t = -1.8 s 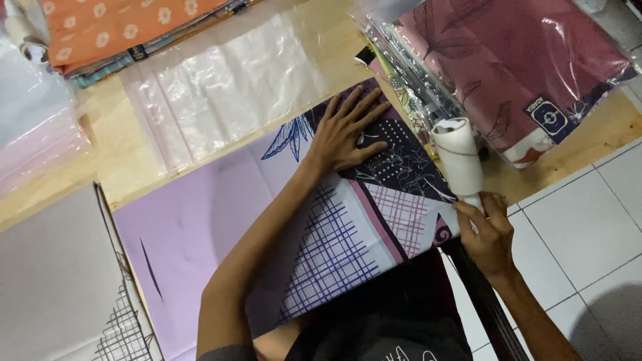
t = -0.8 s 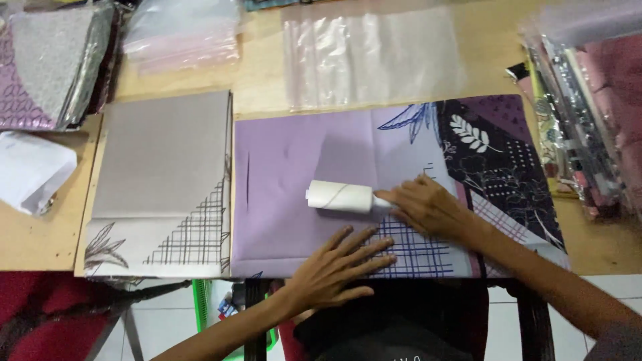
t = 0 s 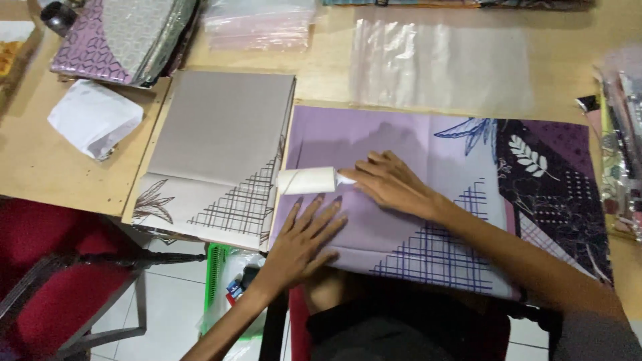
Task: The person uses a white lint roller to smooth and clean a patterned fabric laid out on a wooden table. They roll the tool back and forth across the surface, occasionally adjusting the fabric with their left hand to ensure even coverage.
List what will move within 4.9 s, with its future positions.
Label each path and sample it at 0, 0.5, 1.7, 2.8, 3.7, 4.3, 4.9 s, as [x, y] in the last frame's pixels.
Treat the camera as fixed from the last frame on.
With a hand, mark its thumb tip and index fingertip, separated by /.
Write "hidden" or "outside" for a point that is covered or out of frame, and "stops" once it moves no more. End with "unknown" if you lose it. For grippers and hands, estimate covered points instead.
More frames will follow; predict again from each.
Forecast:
white lint roller: [314, 180] [322, 88] [466, 133] [448, 197] [535, 234] [609, 246] [561, 252]
left hand: [340, 255]/[348, 218] [338, 255]/[344, 215] [344, 136]/[334, 110] [352, 188]/[346, 152] [346, 213]/[343, 174] [349, 217]/[345, 175] [350, 217]/[346, 175]
right hand: [355, 184]/[343, 174] [351, 119]/[345, 99] [458, 172]/[451, 168] [439, 256]/[432, 247] [515, 294]/[513, 277] [591, 300]/[592, 285] [545, 304]/[541, 289]

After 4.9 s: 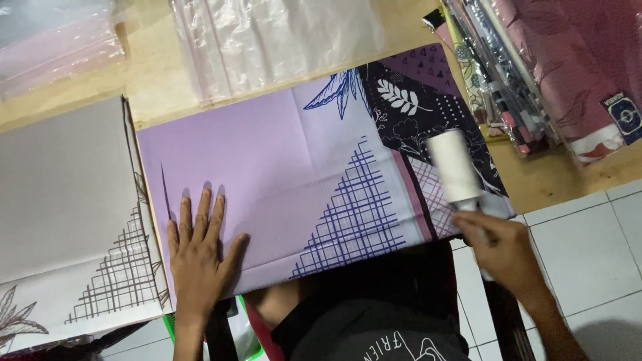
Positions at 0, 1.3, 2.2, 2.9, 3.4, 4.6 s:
white lint roller: [456, 175] [176, 144] [212, 258] [222, 260] [316, 205] [461, 170]
left hand: [245, 236]/[222, 193] [266, 293]/[245, 255] [180, 151]/[196, 158] [151, 251]/[183, 214] [222, 231]/[211, 197] [258, 240]/[234, 195]
right hand: [459, 229]/[453, 216] [227, 146]/[215, 137] [263, 240]/[242, 234] [240, 316]/[237, 313] [329, 261]/[325, 258] [464, 228]/[450, 222]

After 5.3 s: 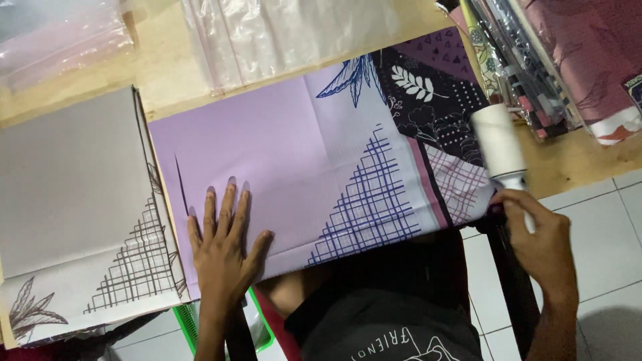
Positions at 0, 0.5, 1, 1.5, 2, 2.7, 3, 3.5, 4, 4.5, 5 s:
white lint roller: [502, 151] [403, 188] [408, 190] [507, 148] [435, 182] [386, 198] [403, 189] [491, 156] [486, 160] [402, 189] [522, 140]
left hand: [270, 231]/[246, 189] [269, 232]/[247, 189] [270, 232]/[246, 189] [271, 231]/[249, 188] [271, 232]/[247, 189] [315, 189]/[305, 144] [336, 127]/[330, 84] [333, 126]/[327, 83] [333, 126]/[327, 83] [334, 126]/[328, 84] [323, 117]/[312, 73]
right hand: [510, 207]/[493, 203] [425, 244]/[411, 235] [431, 257]/[410, 247] [511, 204]/[495, 201] [450, 235]/[433, 234] [406, 254]/[394, 254] [420, 243]/[406, 241] [494, 221]/[476, 217] [494, 215]/[480, 212] [423, 243]/[408, 236] [511, 207]/[493, 197]

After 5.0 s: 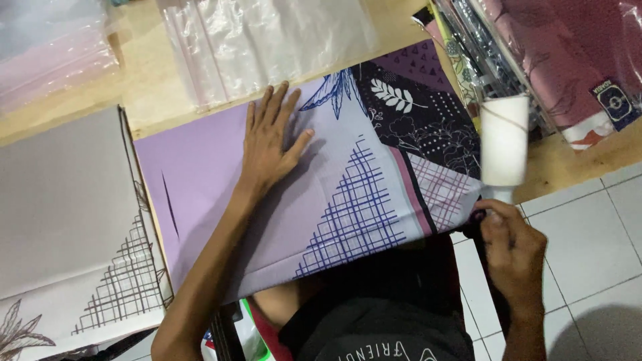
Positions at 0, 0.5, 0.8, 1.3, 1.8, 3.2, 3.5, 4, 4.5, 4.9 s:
white lint roller: [504, 150] [329, 157] [395, 117] [338, 114] [416, 62] [371, 108] [462, 68] [358, 104] [365, 111] [412, 106]
left hand: [311, 132]/[298, 90] [291, 128]/[286, 96] stops
right hand: [496, 216]/[479, 206] [354, 201]/[342, 192] [412, 163]/[400, 157] [362, 159]/[351, 162] [425, 110]/[415, 112] [387, 157]/[378, 158] [459, 115]/[448, 120] [376, 148]/[366, 148] [382, 164]/[368, 165] [420, 153]/[413, 153]

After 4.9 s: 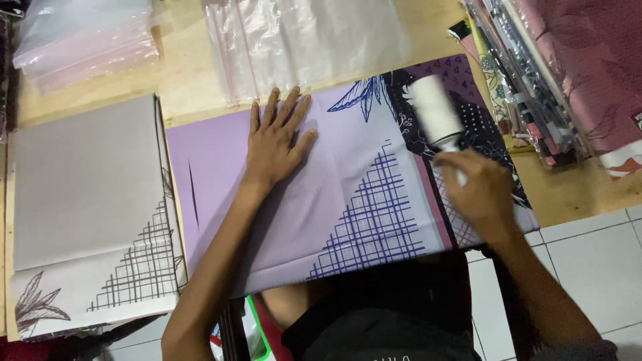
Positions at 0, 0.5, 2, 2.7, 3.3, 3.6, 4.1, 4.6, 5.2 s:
white lint roller: [438, 118] [353, 176] [391, 183] [426, 168] [497, 147] [374, 208] [499, 166] [492, 176] [554, 176]
left hand: [315, 131]/[310, 97] [314, 130]/[308, 95] [328, 142]/[325, 105] [330, 143]/[326, 105] [330, 144]/[327, 106] [329, 143]/[326, 104] [329, 142]/[327, 105] [327, 143]/[326, 106] [460, 169]/[478, 127]
right hand: [442, 167]/[435, 166] [378, 226]/[365, 212] [409, 240]/[394, 232] [433, 229]/[422, 219] [492, 204]/[482, 193] [396, 263]/[384, 246] [492, 226]/[480, 216] [494, 230]/[483, 219] [506, 222]/[518, 210]

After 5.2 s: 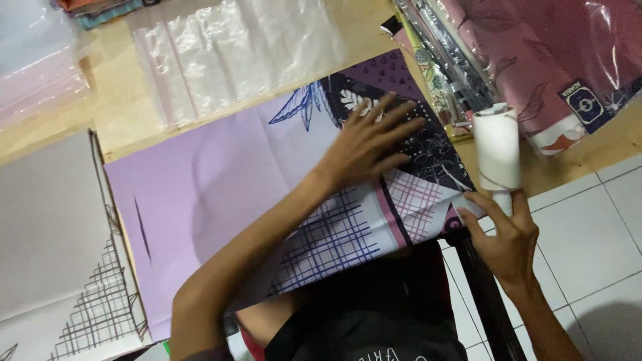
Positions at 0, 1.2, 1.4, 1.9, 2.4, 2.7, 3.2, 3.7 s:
white lint roller: [499, 156] [346, 235] [373, 218] [458, 170] [425, 170] [480, 134] [333, 49] [330, 41]
purple patterned fabric: [281, 196] [281, 196] [281, 196] [281, 196] [281, 196] [281, 196] [303, 191] [305, 188]
left hand: [411, 161]/[421, 117] [287, 191]/[269, 145] [287, 195]/[268, 145] [286, 192]/[266, 144] [285, 193]/[265, 145] [281, 190]/[262, 145] [166, 162]/[155, 142] [143, 162]/[147, 157]
right hand: [462, 207]/[470, 194] [372, 285]/[359, 287] [396, 267]/[380, 261] [473, 239]/[451, 225] [442, 225]/[425, 211] [465, 192]/[507, 176] [360, 80]/[365, 65] [362, 68]/[367, 53]

